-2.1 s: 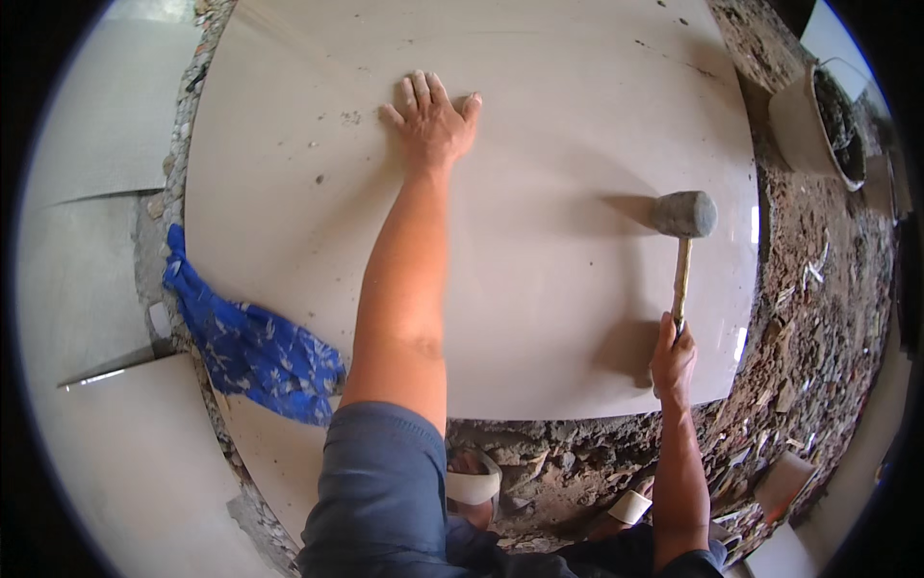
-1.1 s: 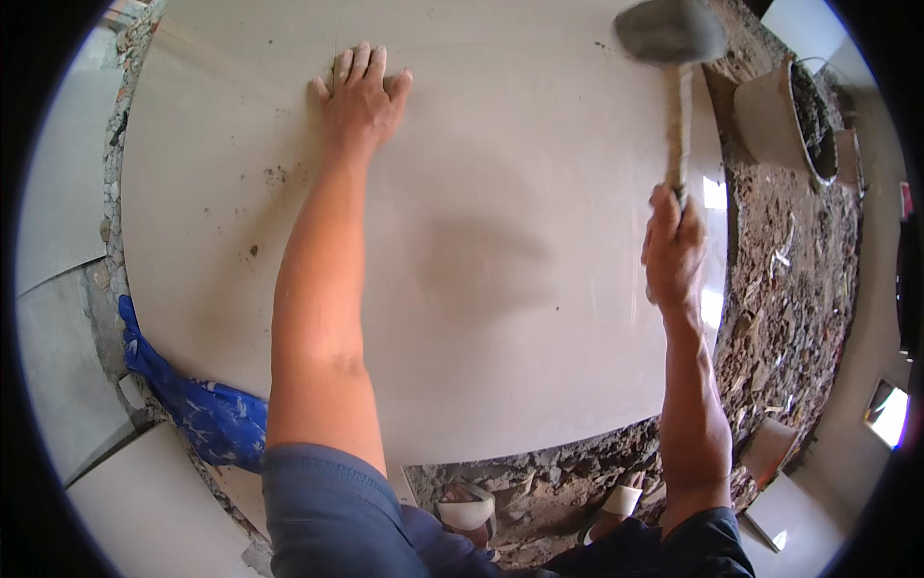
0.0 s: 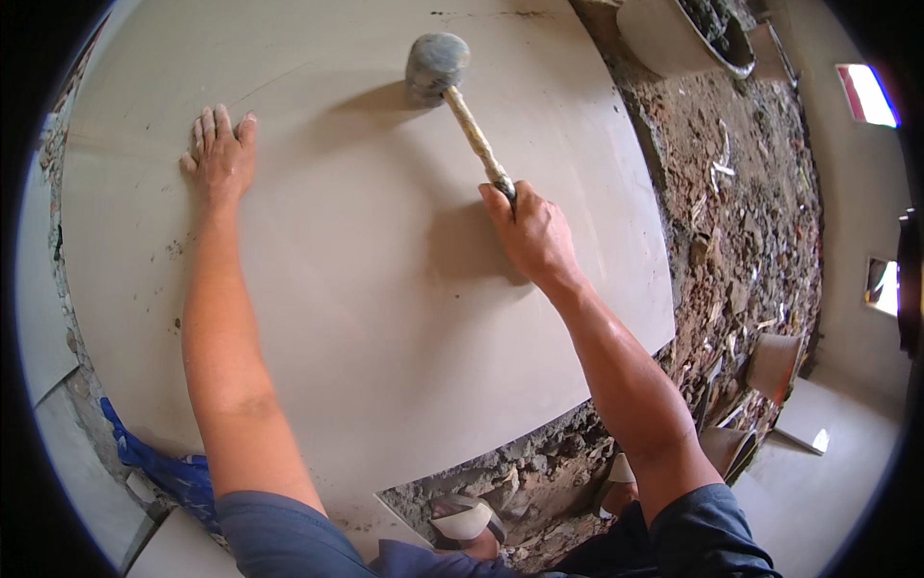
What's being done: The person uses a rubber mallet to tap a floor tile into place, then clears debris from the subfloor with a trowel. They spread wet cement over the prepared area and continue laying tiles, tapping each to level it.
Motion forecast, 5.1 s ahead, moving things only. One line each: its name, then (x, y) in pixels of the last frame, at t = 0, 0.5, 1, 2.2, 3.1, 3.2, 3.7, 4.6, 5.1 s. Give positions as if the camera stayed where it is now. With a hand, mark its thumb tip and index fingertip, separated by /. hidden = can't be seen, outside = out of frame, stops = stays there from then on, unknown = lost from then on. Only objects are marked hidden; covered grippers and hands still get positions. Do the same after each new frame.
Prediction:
rubber mallet with wooden handle: (455, 101) (465, 94) (467, 92) (565, 182) (621, 85) (613, 117) (638, 98) (583, 196) (588, 209)
left hand: (247, 120)/(213, 108) (270, 190)/(226, 174) (278, 205)/(224, 195) (356, 121)/(325, 79) (513, 224)/(495, 144) (515, 226)/(494, 147) (520, 228)/(501, 149) (422, 402)/(359, 386) (380, 473)/(348, 461)
right hand: (490, 193)/(513, 218) (489, 181)/(510, 200) (493, 176)/(515, 201) (567, 270)/(574, 288) (608, 197)/(602, 217) (610, 190)/(605, 213) (613, 189)/(611, 208) (607, 266)/(612, 275) (612, 276)/(616, 283)

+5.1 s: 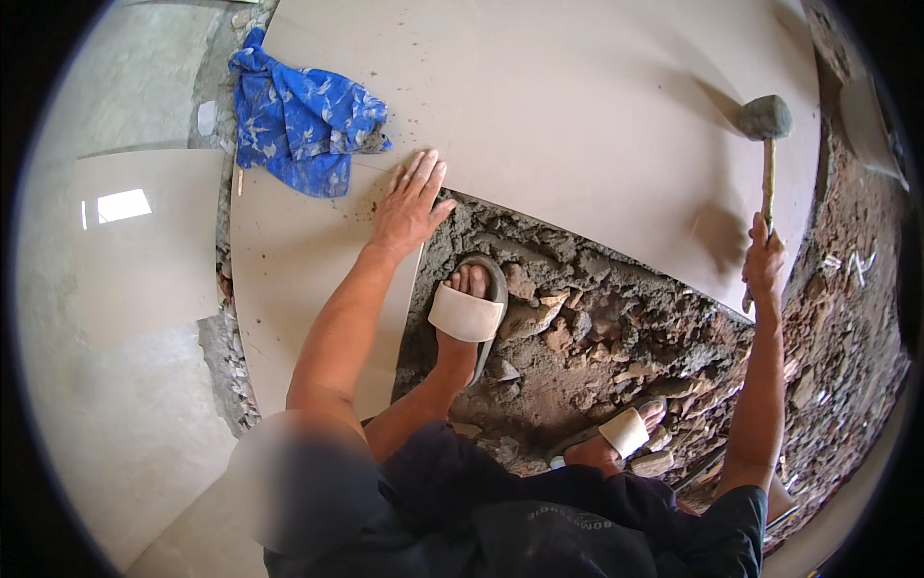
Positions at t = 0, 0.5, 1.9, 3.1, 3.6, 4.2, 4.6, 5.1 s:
rubber mallet with wooden handle: (768, 149) (766, 154) (784, 104) (764, 7) (755, 3) outside (745, 47) (743, 47)
left hand: (449, 203)/(440, 164) (430, 217)/(429, 179) (717, 125)/(712, 52) (717, 120)/(717, 55) (706, 102)/(699, 32) (662, 57)/outside (652, 44)/outside outside
right hand: (758, 212)/(752, 238) (753, 216)/(744, 241) (776, 170)/(771, 192) (748, 57)/(755, 84) (755, 55)/(759, 85) (724, 51)/(737, 77) (740, 98)/(735, 128) (738, 101)/(734, 134)

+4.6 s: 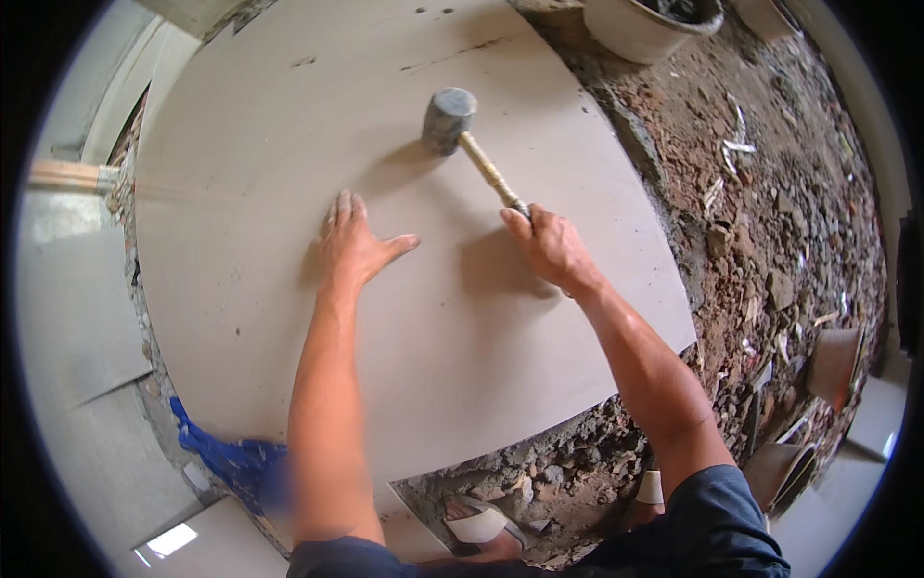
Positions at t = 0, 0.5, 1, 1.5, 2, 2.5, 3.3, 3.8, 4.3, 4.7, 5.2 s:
rubber mallet with wooden handle: (471, 147) (470, 146) (436, 117) (402, 133) (502, 186) (492, 185) (544, 329) (539, 326) (544, 304) (543, 298) (341, 222)
left hand: (409, 241)/(352, 196) (336, 158)/(297, 146) (326, 150)/(294, 143) (328, 146)/(295, 139) (298, 223)/(269, 209) (337, 365)/(321, 339) (414, 462)/(389, 437) (352, 294)/(322, 266) (279, 180)/(250, 176) (279, 201)/(255, 188) (309, 295)/(283, 275)
right hand: (508, 214)/(529, 234) (508, 217)/(533, 243) (479, 186)/(508, 204) (445, 177)/(483, 197) (537, 268)/(562, 287) (525, 251)/(553, 273) (564, 402)/(587, 386) (557, 399)/(574, 398) (544, 376)/(559, 386) (546, 374)/(561, 383) (398, 316)/(413, 302)

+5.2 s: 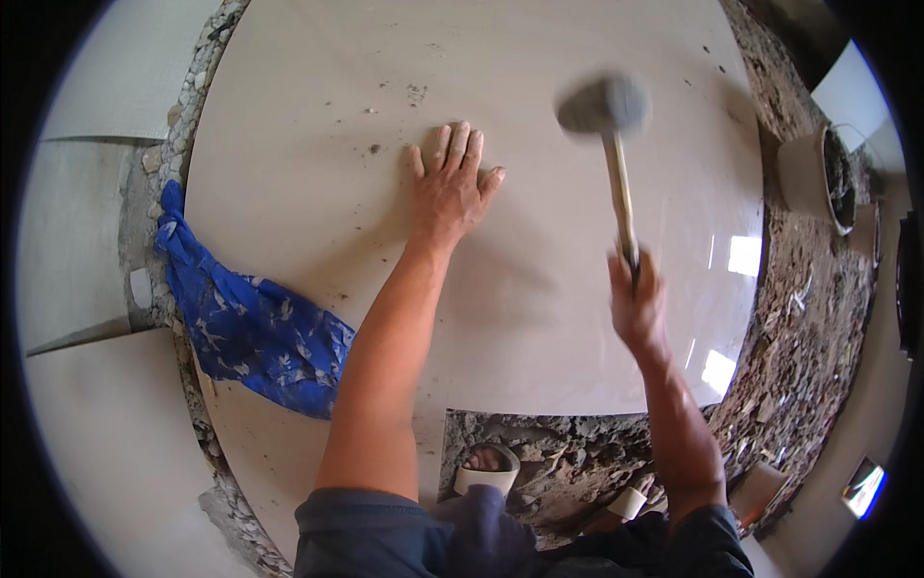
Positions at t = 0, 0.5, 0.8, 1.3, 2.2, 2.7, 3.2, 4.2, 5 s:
rubber mallet with wooden handle: (612, 147) (478, 14) (454, 63) (429, 4) (722, 311) (703, 334) (679, 456) (727, 294) (723, 309)
left hand: (497, 172)/(474, 132) (497, 173)/(475, 134) (494, 173)/(472, 133) (492, 171)/(471, 134) (465, 198)/(465, 165) (444, 318)/(446, 285) (545, 327)/(558, 277) (622, 359)/(636, 299) (684, 494)/(698, 440)
right hand: (610, 259)/(619, 255) (500, 98)/(534, 119) (488, 108)/(518, 130) (472, 97)/(500, 115) (694, 365)/(688, 379) (699, 395)/(703, 401) (669, 490)/(678, 485) (711, 332)/(720, 329) (680, 535)/(677, 534)

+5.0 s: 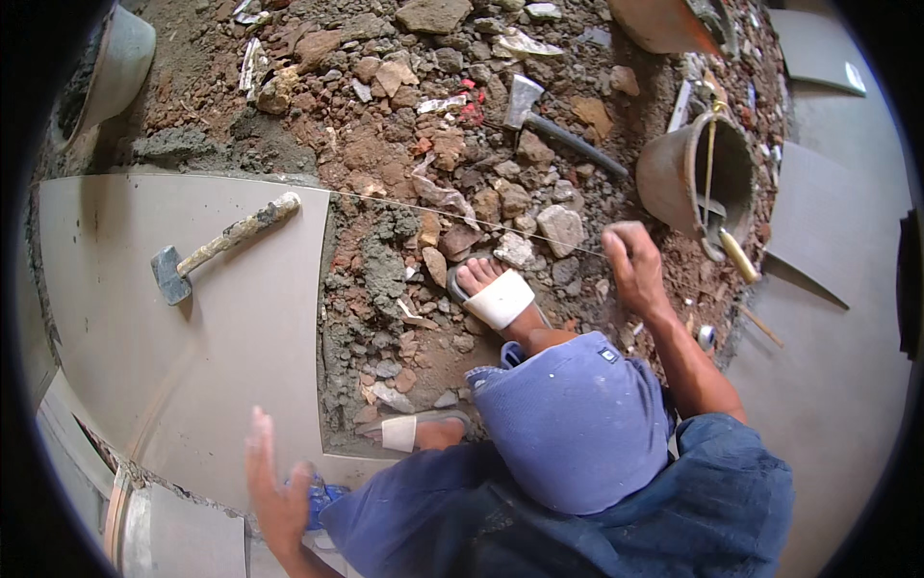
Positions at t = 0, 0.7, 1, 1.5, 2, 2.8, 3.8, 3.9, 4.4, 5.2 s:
steel trowel with pale handle: (723, 236) (723, 236) (723, 236) (723, 236) (727, 224) (741, 235) (829, 235) (821, 220) (556, 226) (375, 226)
nearly empty bucket with yellow handle: (697, 178) (697, 178) (697, 178) (697, 178) (697, 178) (715, 188) (771, 122) (757, 113) stops
left hand: (296, 462)/(259, 421) outside outside outside (694, 535)/(662, 540) (767, 200)/(746, 203) (820, 151)/(797, 136) (789, 215)/(762, 210) (645, 431)/(632, 420) (477, 408)/(463, 401)
right hand: (610, 242)/(612, 236) (779, 415)/(777, 412) (795, 405)/(791, 393) (836, 363)/(831, 349) (741, 275)/(738, 257) (765, 280)/(756, 255) (833, 285)/(831, 278) (834, 285)/(828, 272) (649, 265)/(651, 237) (466, 234)/(452, 222)

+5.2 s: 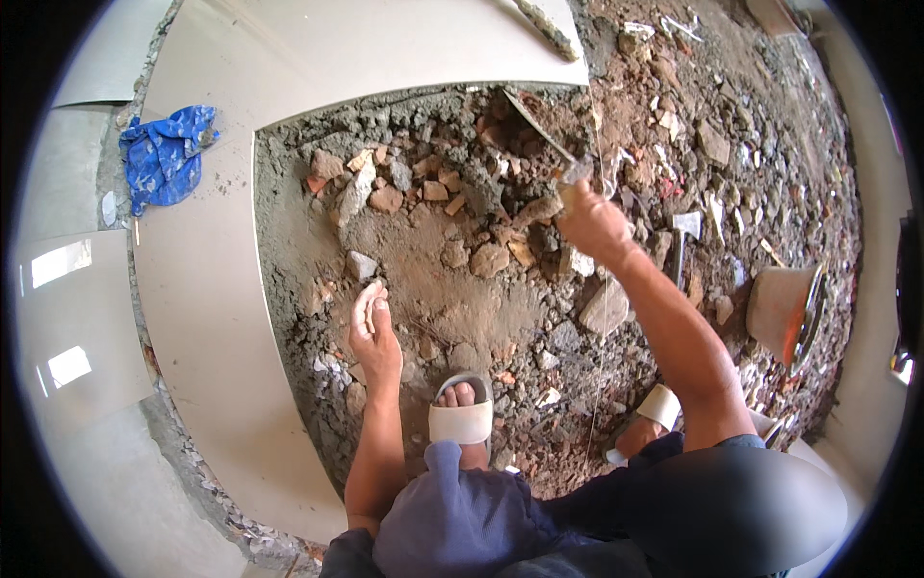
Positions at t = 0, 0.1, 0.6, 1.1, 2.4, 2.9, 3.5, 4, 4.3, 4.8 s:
steel trowel with pale handle: (549, 139) (530, 156) (545, 157) (522, 154) (427, 161) (509, 208) (606, 273) (597, 252) (566, 240) (499, 217)
tan chunk of rubble: hidden hidden hidden (470, 117) (470, 117) (470, 117) (471, 104) (244, 159) (311, 216) (311, 216)
left hand: (375, 304)/(372, 287) (374, 310)/(372, 296) (344, 324)/(343, 314) (350, 321)/(348, 309) (319, 311)/(302, 302) (357, 258)/(334, 239) (454, 119)/(451, 105) (249, 180)/(236, 170) (319, 251)/(304, 234) (314, 239)/(301, 219)
right hand: (581, 214)/(583, 201) (591, 233)/(588, 223) (606, 211)/(607, 201) (591, 203)/(592, 193) (480, 236)/(481, 225) (564, 235)/(572, 229) (618, 363)/(630, 344) (603, 343)/(615, 327) (576, 337)/(589, 315) (545, 299)/(549, 285)

